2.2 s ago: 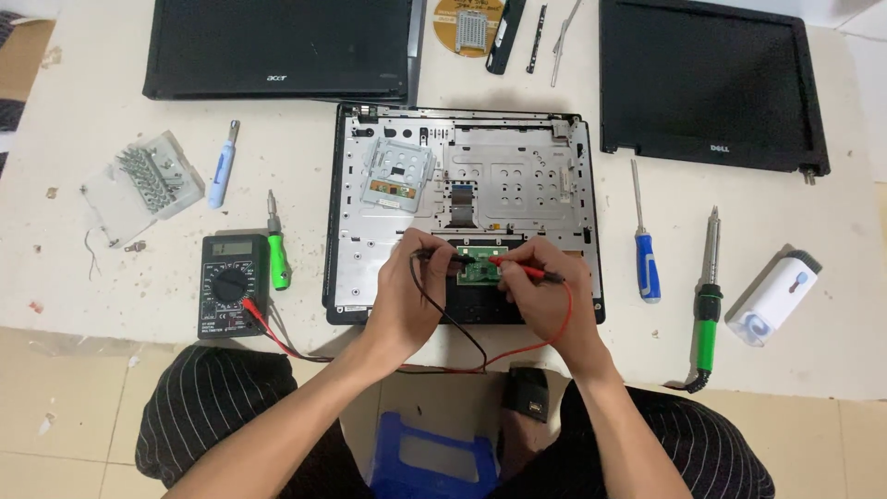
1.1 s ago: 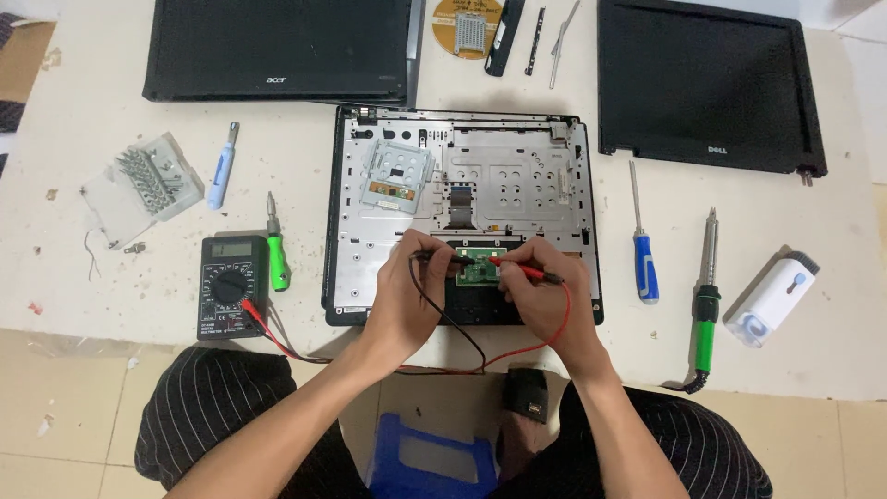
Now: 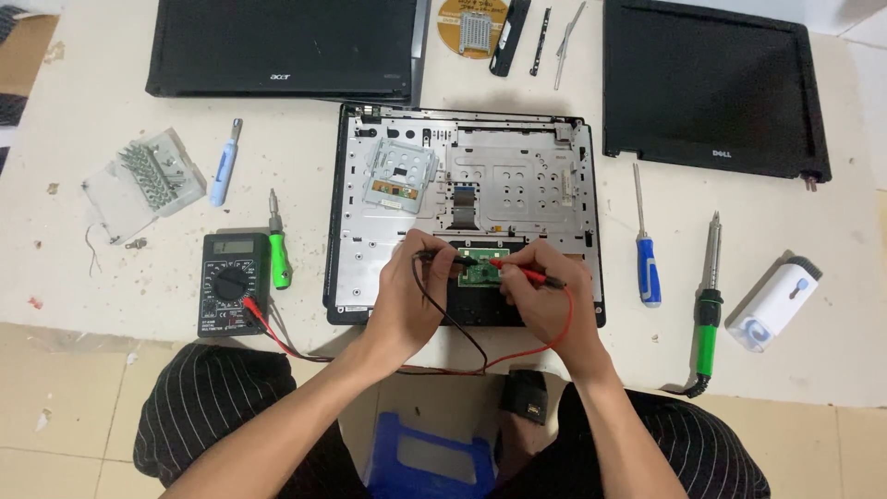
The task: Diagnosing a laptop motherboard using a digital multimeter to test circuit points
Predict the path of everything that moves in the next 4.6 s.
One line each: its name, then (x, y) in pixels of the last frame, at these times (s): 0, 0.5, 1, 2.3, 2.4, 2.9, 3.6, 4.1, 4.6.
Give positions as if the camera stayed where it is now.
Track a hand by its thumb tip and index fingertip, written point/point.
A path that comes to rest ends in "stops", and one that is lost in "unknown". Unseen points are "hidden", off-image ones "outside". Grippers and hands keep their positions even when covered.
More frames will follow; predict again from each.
red multimeter probe: (531, 274) (539, 272) (555, 272) (551, 285) (552, 284) (554, 276) (559, 287) (533, 295) (532, 295)
black multimeter probe: (446, 258) (448, 259) (455, 263) (464, 264) (465, 263) (465, 263) (460, 258) stops
right hand: (509, 269)/(501, 266) (517, 266)/(511, 262) (534, 271)/(524, 267) (529, 277)/(521, 278) (529, 278)/(521, 282) (532, 270)/(526, 270) (538, 274)/(544, 272) (518, 284)/(526, 285) (515, 284)/(526, 288)

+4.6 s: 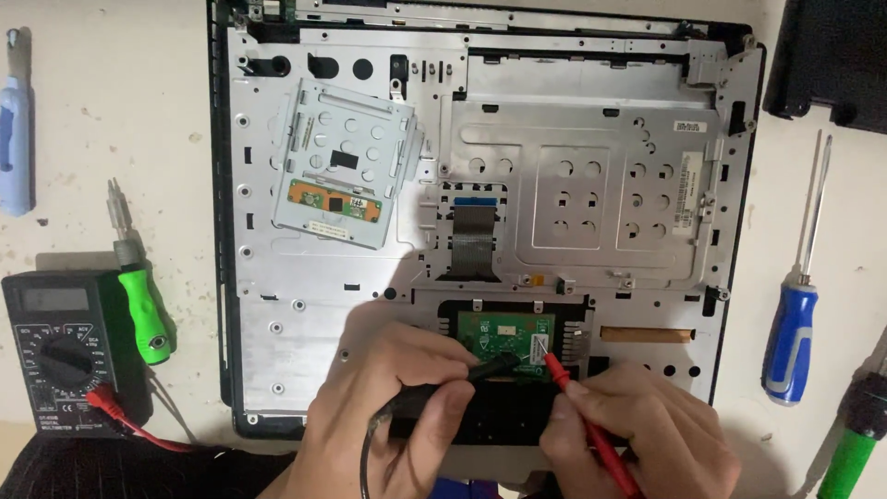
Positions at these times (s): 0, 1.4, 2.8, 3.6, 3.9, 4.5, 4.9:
red multimeter probe: (590, 430) (593, 450) (599, 446) (604, 443) (617, 467) (621, 431) outside
black multimeter probe: (452, 383) (453, 382) (455, 380) (455, 380) (458, 384) (419, 414) (353, 429)
left hand: (457, 382)/(456, 374) (451, 382)/(455, 373) (454, 383)/(458, 371) (448, 383)/(458, 372) (448, 386)/(456, 375) (419, 414)/(433, 409) (357, 445)/(393, 404)
right hand: (560, 391)/(580, 411) (569, 403)/(598, 451) (570, 401)/(598, 441) (571, 388)/(588, 418) (579, 411)/(595, 442) (587, 413)/(589, 393) (598, 485)/(594, 483)

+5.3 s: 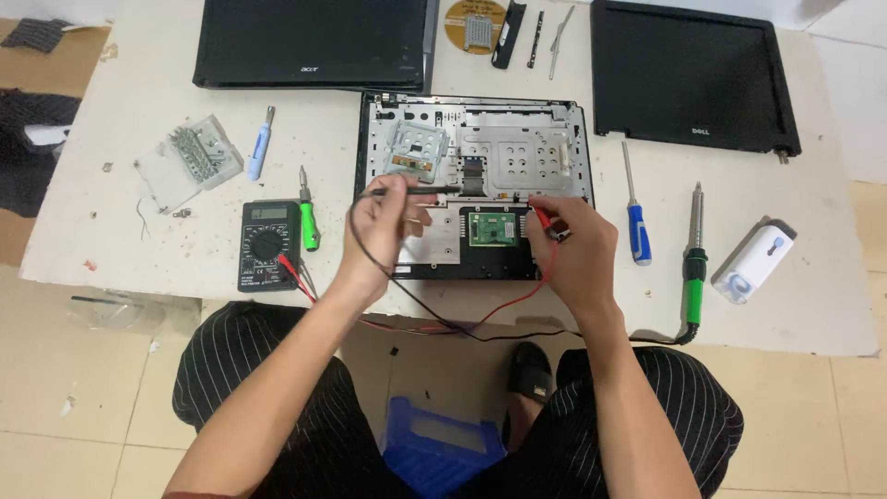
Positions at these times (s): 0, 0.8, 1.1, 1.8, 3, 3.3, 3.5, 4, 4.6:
red multimeter probe: (546, 222) (684, 222) (728, 213) (622, 202) (526, 213) (520, 212) (534, 211) stops
black multimeter probe: (413, 191) (136, 168) (158, 214) (239, 273) (456, 199) (463, 205) (456, 203) stops
left hand: (397, 177)/(418, 185) (112, 152)/(138, 161) (115, 168)/(164, 212) (255, 253)/(252, 257) (469, 182)/(461, 200) (477, 197)/(468, 204) (472, 199)/(466, 204) (468, 201)/(464, 209) (472, 201)/(463, 212)
right hand: (533, 213)/(530, 202) (672, 220)/(674, 206) (710, 208)/(718, 198) (609, 196)/(610, 182) (511, 208)/(508, 207) (495, 211)/(494, 211) (512, 211)/(510, 214) (508, 211)/(506, 217) (508, 213)/(504, 220)

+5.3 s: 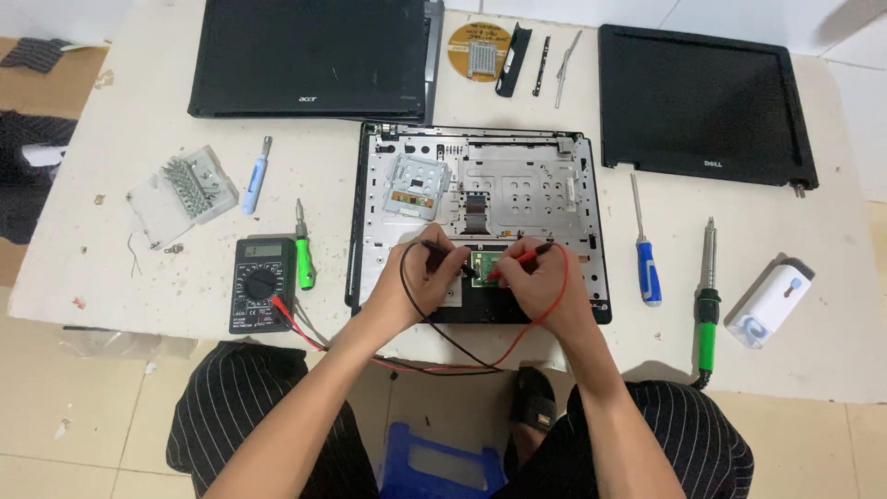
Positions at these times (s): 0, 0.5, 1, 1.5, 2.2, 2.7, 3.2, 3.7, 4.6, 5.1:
red multimeter probe: (521, 259) (522, 259) (529, 259) (527, 257) (525, 260) (524, 264) (526, 266) (514, 348) (520, 332) (533, 269)
black multimeter probe: (446, 256) (448, 258) (444, 257) (444, 253) (444, 251) (443, 254) (444, 255) (456, 343) (444, 281) (440, 255)
left hand: (462, 249)/(453, 264) (464, 250)/(454, 264) (456, 247)/(452, 262) (459, 244)/(452, 257) (458, 244)/(453, 260) (460, 245)/(453, 259) (457, 246)/(454, 261) (481, 330)/(467, 343) (461, 270)/(452, 297) (452, 242)/(451, 260)
right hand: (501, 263)/(498, 269) (502, 259)/(497, 264) (506, 258)/(500, 262) (503, 257)/(500, 261) (504, 258)/(495, 262) (499, 264)/(494, 268) (501, 263)/(495, 269) (487, 364)/(489, 373) (501, 345)/(500, 359) (504, 275)/(504, 274)

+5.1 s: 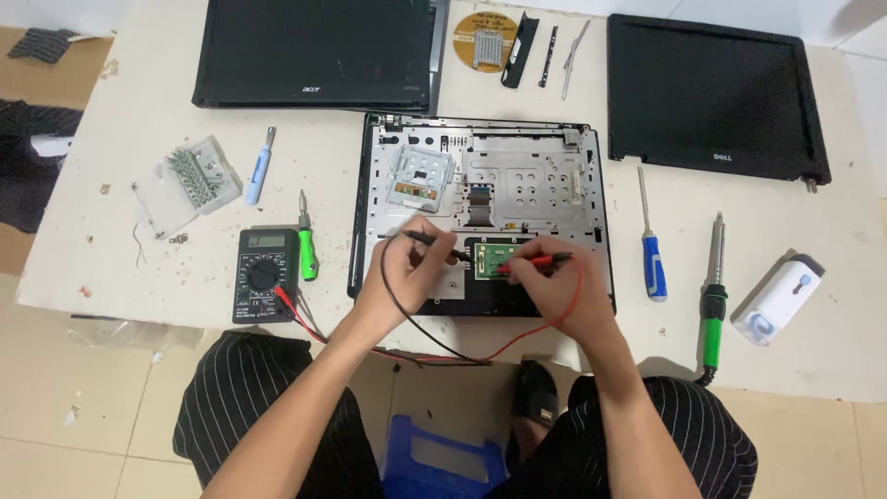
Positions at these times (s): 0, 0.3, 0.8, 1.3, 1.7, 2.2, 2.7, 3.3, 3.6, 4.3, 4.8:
red multimeter probe: (535, 262) (524, 255) (525, 256) (525, 251) (523, 253) (526, 251) (526, 253) (527, 249) (526, 253) (525, 257) (515, 288)
left hand: (453, 233)/(452, 252) (461, 249)/(453, 260) stops
right hand: (505, 268)/(506, 267) (502, 255)/(498, 256) (505, 256)/(501, 258) (502, 250)/(498, 254) (500, 251)/(499, 256) (504, 249)/(501, 252) (506, 251)/(501, 260) (501, 248)/(498, 255) (499, 250)/(494, 258) (499, 254)/(498, 265) (491, 277)/(500, 279)

